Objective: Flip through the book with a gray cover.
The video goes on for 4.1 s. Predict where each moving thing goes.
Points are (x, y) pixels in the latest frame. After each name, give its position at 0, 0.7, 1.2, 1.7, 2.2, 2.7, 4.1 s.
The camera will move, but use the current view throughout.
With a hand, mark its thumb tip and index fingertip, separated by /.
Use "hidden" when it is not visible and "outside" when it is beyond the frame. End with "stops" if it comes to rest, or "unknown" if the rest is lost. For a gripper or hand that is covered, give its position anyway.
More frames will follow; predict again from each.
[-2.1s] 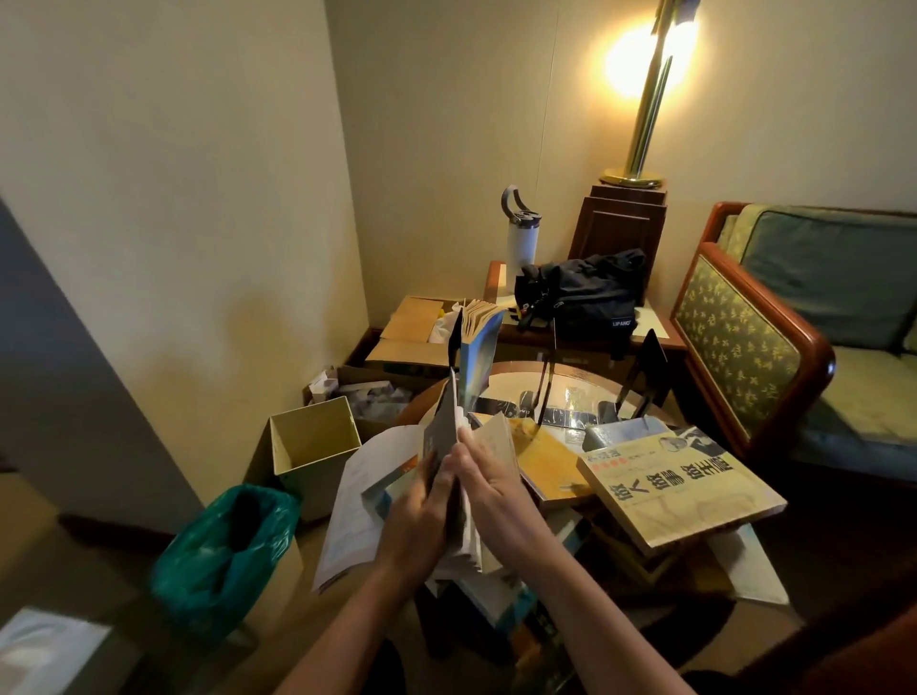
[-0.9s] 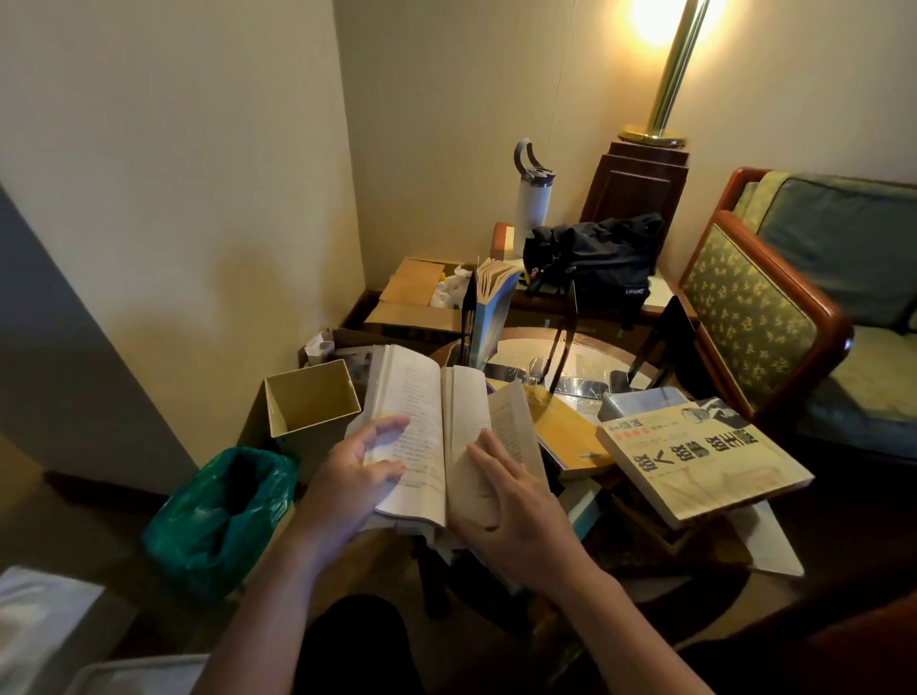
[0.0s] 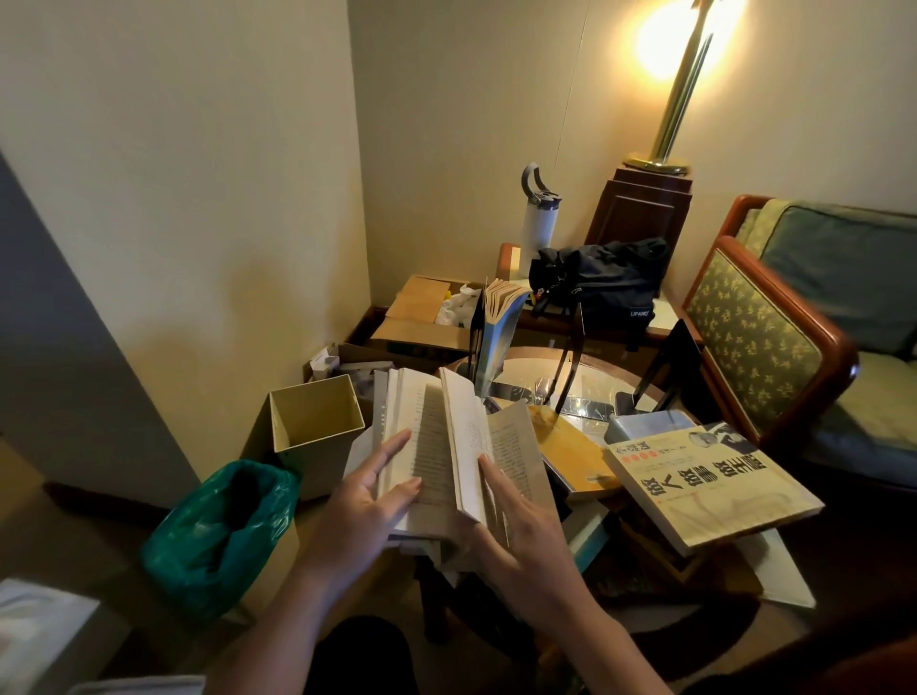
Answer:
gray-covered book: (456, 466) (455, 461) (442, 467) (444, 463) (441, 472) stops
left hand: (416, 473)/(415, 425) (426, 476)/(403, 411) (412, 470)/(392, 402) (432, 414)/(372, 337) (416, 475)/(375, 356) (406, 524)/(366, 413) (378, 457)/(381, 421)
right hand: (460, 512)/(481, 446) (419, 529)/(437, 455) (433, 504)/(433, 444) (431, 518)/(438, 441) (430, 504)/(427, 444) (430, 498)/(435, 444) (437, 502)/(419, 460)

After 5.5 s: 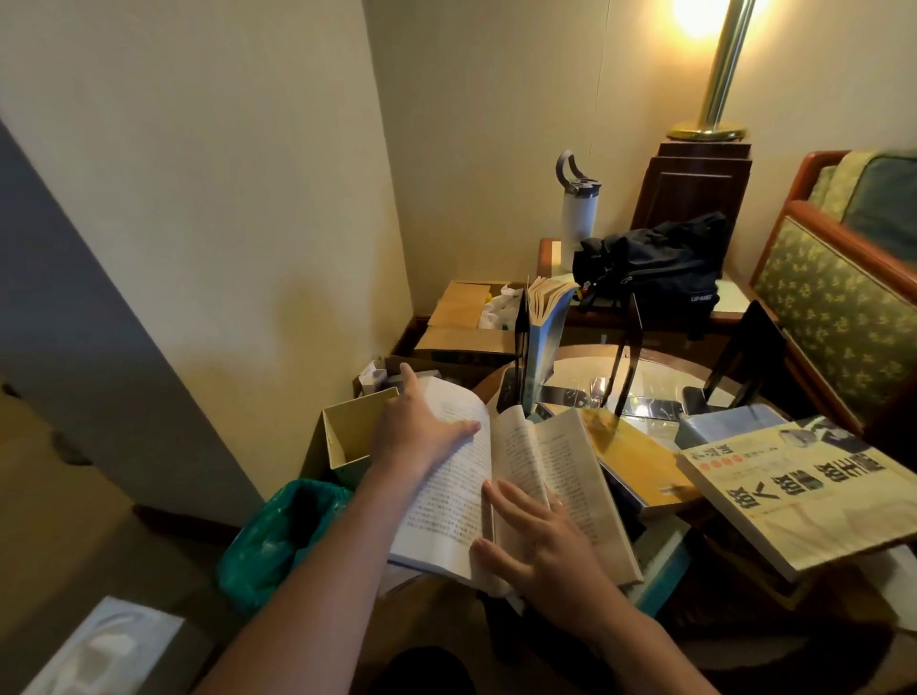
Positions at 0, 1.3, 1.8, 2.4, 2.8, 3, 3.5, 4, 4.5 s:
gray-covered book: (490, 484) (485, 501) (487, 503) (484, 496) (482, 495) (486, 501) stops
left hand: (481, 421)/(404, 357) (455, 541)/(387, 440) (450, 529)/(394, 438) (416, 468)/(403, 434) (469, 521)/(394, 426) (471, 465)/(377, 390) (450, 457)/(358, 378) (442, 549)/(395, 457) (449, 541)/(399, 459)
right hand: (477, 540)/(483, 478) (491, 601)/(527, 469) (495, 573)/(522, 477) (466, 541)/(459, 486) (469, 541)/(462, 482) (471, 553)/(464, 487) (458, 551)/(457, 483) (457, 566)/(458, 487) (507, 587)/(526, 487)

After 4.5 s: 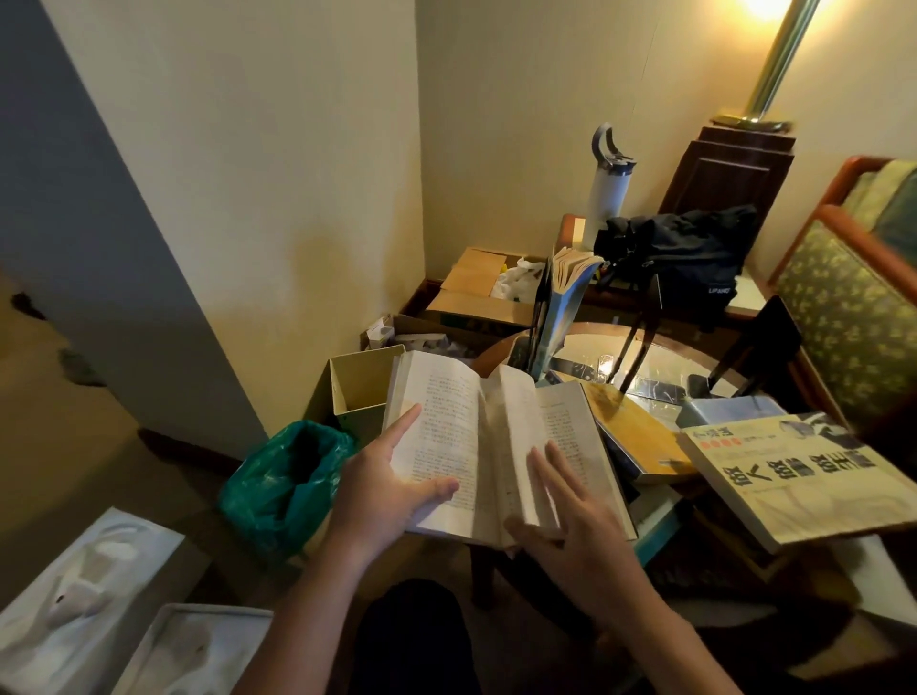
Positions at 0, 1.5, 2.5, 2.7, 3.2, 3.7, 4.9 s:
gray-covered book: (494, 456) (493, 449) (495, 445) (496, 443) (503, 446) (503, 442) (517, 439)
left hand: (457, 482)/(415, 402) (461, 395)/(385, 336) (415, 408)/(399, 359) (415, 408)/(404, 360) (421, 410)/(412, 362) (423, 409)/(410, 356) (440, 404)/(426, 346)
right hand: (507, 528)/(535, 441) (462, 490)/(460, 435) (437, 420)/(446, 378) (428, 396)/(440, 358) (434, 407)/(445, 372) (436, 424)/(452, 377) (459, 398)/(472, 366)

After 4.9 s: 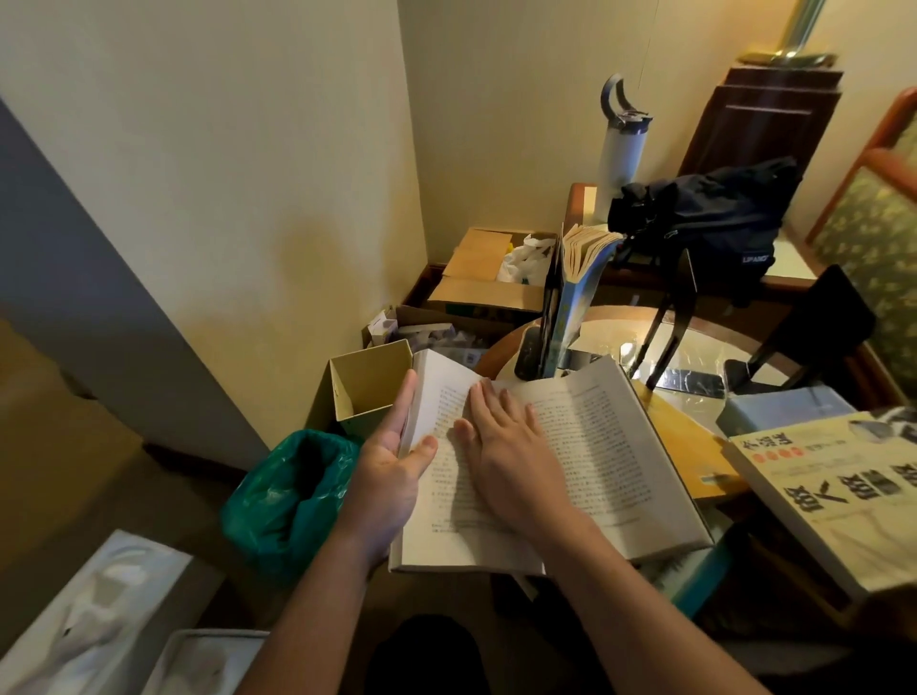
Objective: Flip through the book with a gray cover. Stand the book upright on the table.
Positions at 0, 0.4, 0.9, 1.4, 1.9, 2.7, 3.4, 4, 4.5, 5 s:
gray-covered book: (530, 466) (526, 467) (526, 485) (605, 493) (592, 469) (611, 528) (735, 452) (803, 521) outside (789, 348)
left hand: (436, 430)/(414, 362) (452, 414)/(442, 344) (473, 419)/(454, 343) (609, 452)/(566, 364) (631, 489)/(610, 434) (578, 543)/(546, 455) (702, 391)/(621, 272) (828, 446)/(826, 434) (892, 497)/outside (761, 276)/(738, 256)
right hand: (459, 418)/(474, 376) (525, 415)/(543, 373) (604, 519)/(610, 463) (684, 482)/(685, 428) (655, 491)/(649, 433) (653, 542)/(671, 467) (738, 373)/(802, 262) (792, 387)/outside outside (862, 306)/(916, 201)

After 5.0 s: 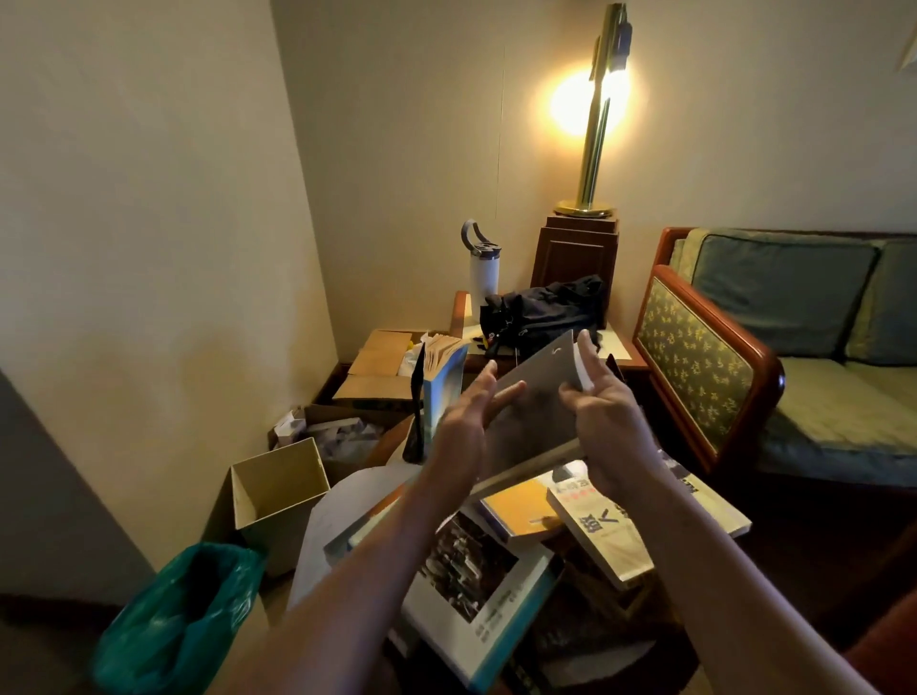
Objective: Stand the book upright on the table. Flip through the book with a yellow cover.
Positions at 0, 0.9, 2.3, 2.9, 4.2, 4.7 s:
gray-covered book: (527, 418) (437, 398) (451, 393) stops
thin orange-yellow book: (519, 504) (519, 504) (519, 504) (484, 465) (485, 374) (454, 377)
left hand: (499, 377)/(502, 363) (425, 364)/(423, 347) (462, 482)/(459, 451) (459, 475)/(433, 441) (444, 368)/(440, 345) (429, 368)/(426, 347)
right hand: (562, 389)/(578, 329) (433, 357)/(437, 335) (472, 515)/(481, 450) (467, 547)/(454, 493) (508, 352)/(518, 318) (450, 364)/(463, 330)

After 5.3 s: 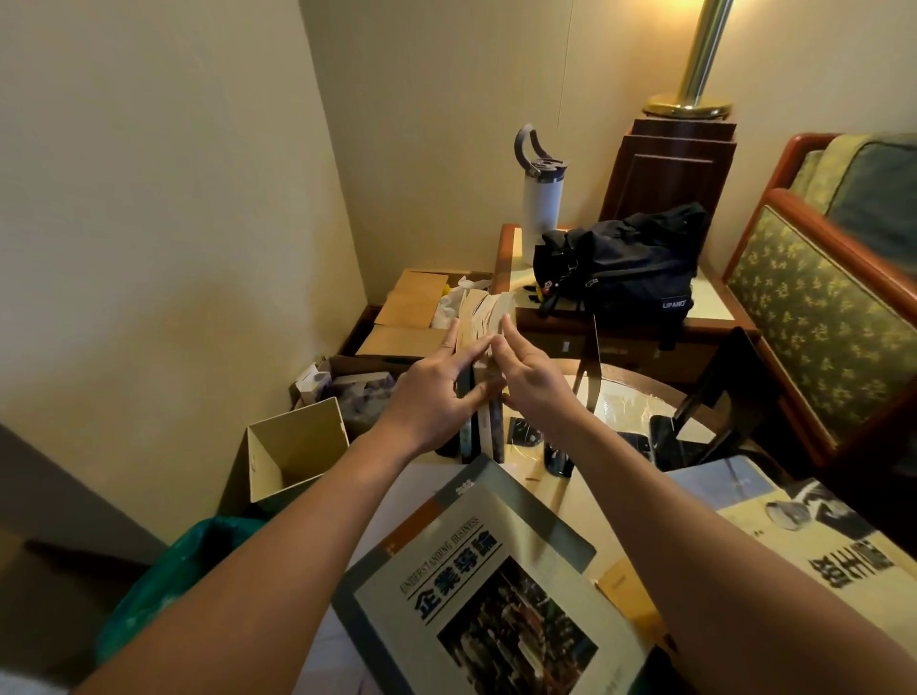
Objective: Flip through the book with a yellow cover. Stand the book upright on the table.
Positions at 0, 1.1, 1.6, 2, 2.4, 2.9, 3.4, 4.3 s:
thin orange-yellow book: (499, 380) (534, 364) (510, 375) (513, 380) (549, 381) stops
pale yellow book with large black Chinese title: (824, 566) (824, 566) (824, 566) (824, 566) (824, 566) (824, 566) (792, 598) (861, 511)
left hand: (497, 375)/(492, 329) (513, 388)/(507, 332) (478, 386)/(490, 330) (482, 379)/(495, 338) (524, 399)/(524, 336) (650, 519)/(634, 437) (748, 618)/(675, 529) (880, 473)/(738, 350)
right hand: (492, 334)/(505, 312) (529, 356)/(546, 324) (488, 380)/(504, 318) (526, 404)/(503, 335) (572, 451)/(561, 385) (746, 556)/(728, 492) (853, 613)/(838, 550) (855, 589)/(915, 479)

